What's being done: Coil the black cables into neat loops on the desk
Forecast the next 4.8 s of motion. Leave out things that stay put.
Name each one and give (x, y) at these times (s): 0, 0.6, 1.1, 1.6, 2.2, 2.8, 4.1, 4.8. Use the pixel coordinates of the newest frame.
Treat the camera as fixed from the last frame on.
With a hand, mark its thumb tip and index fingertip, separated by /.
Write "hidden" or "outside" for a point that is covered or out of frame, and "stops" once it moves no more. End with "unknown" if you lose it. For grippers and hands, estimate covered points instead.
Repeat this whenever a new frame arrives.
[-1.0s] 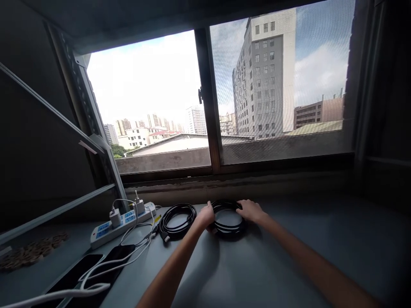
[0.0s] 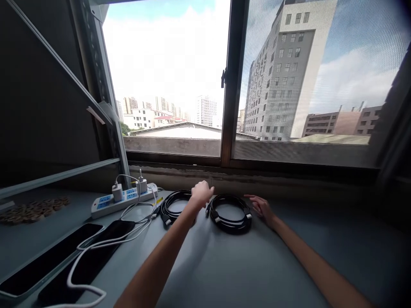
black HDMI cable: (177, 207) (179, 207) (178, 207) (176, 181) (236, 172) (292, 190) (278, 163) (258, 185)
left hand: (214, 189)/(209, 194) (196, 189)/(189, 188) (199, 194)/(194, 193) (175, 161)/(177, 160) (232, 160)/(229, 148) (289, 184)/(282, 182) (226, 139)/(220, 143) (250, 158)/(234, 182)
right hand: (248, 195)/(245, 198) (261, 191)/(270, 206) (264, 194)/(273, 206) (263, 194)/(271, 206) (265, 177)/(271, 193) (272, 156)/(271, 187) (290, 142)/(273, 148) (245, 179)/(247, 198)

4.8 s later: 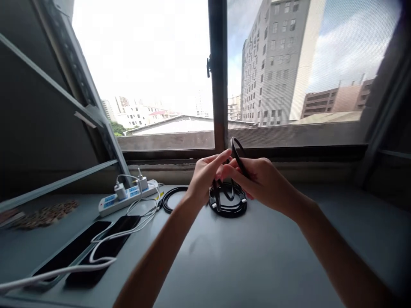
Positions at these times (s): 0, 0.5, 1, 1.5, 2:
black HDMI cable: (229, 174) (208, 192) (216, 227) (210, 233) (208, 239)
left hand: (232, 149)/(220, 172) (195, 183)/(193, 200) (210, 249)/(196, 267) (190, 259)/(181, 285) (188, 257)/(182, 289)
right hand: (225, 169)/(231, 185) (251, 166)/(243, 192) (264, 255)/(256, 261) (265, 264)/(265, 282) (272, 270)/(269, 277)

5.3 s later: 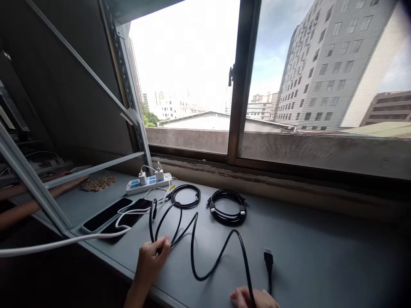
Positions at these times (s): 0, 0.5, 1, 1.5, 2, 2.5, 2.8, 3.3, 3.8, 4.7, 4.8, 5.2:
black HDMI cable: (202, 244) (198, 238) (195, 235) (199, 235) (196, 207) (195, 163) (202, 164) (190, 173) (198, 164) (192, 159) (193, 158) (185, 166)
left hand: (168, 237)/(165, 257) (169, 242)/(163, 265) (174, 249)/(163, 269) (181, 256)/(168, 275) (184, 197)/(194, 189) (197, 154)/(204, 143) (210, 160)/(210, 151) (194, 155)/(190, 152) (190, 147)/(184, 155) (180, 138)/(175, 134) (174, 136)/(173, 132) (174, 143)/(196, 145)

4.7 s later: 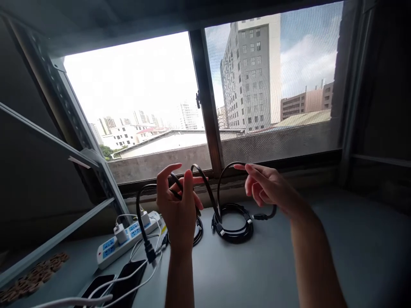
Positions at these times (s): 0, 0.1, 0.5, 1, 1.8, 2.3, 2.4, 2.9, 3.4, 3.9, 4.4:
black HDMI cable: (205, 188) (207, 187) (207, 200) (231, 194) (212, 198) (201, 200) (202, 196) (205, 188) (208, 186) (237, 212) (258, 201)
left hand: (192, 171)/(182, 168) (187, 170)/(179, 166) (199, 179)/(217, 174) (198, 182)/(200, 173) (188, 174)/(182, 168) (183, 177)/(175, 173) (175, 179)/(169, 180) (209, 184)/(195, 171) (203, 180)/(202, 172) (212, 185)/(222, 171) (234, 198)/(215, 163)
right hand: (244, 167)/(235, 170) (243, 166)/(233, 164) (226, 185)/(218, 170) (279, 160)/(272, 144) (252, 168)/(245, 175) (227, 185)/(218, 180) (227, 183)/(218, 176) (224, 178)/(221, 167) (227, 175)/(228, 162) (219, 235)/(221, 177) (255, 187)/(251, 167)

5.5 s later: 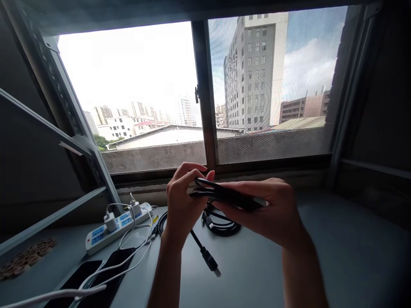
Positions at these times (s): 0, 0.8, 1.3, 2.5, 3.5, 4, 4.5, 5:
black HDMI cable: (222, 198) (204, 190) (202, 191) (202, 181) (204, 184) (208, 193) (220, 205) (221, 197)
left hand: (212, 176)/(208, 189) (197, 175)/(179, 203) (188, 182)/(181, 212) (156, 174)/(149, 223) (181, 173)/(173, 197) (196, 176)/(184, 193) (212, 185)/(190, 205) (212, 176)/(207, 190)
right hand: (219, 204)/(215, 192) (220, 175)/(220, 177) (222, 180)/(221, 188) (198, 194)/(199, 188) (198, 197)/(196, 189) (216, 176)/(223, 151) (229, 179)/(232, 167) (222, 174)/(226, 168)

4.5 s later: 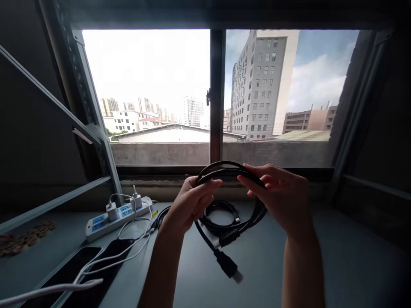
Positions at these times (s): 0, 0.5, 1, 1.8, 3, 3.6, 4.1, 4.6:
black HDMI cable: (229, 201) (226, 197) (215, 190) (204, 179) (227, 188) (222, 214) (223, 210) (224, 214)
left hand: (223, 182)/(200, 199) (219, 175)/(213, 188) (207, 165)/(207, 174) (193, 160)/(188, 171) (216, 186)/(216, 183) (214, 206)/(209, 201) (214, 198)/(208, 200) (220, 207)/(216, 198)
right hand: (239, 178)/(243, 167) (230, 174)/(233, 168) (227, 169)/(223, 162) (217, 179)/(220, 154) (236, 175)/(234, 166) (230, 205)/(232, 206) (229, 197)/(230, 199) (229, 195)/(230, 197)

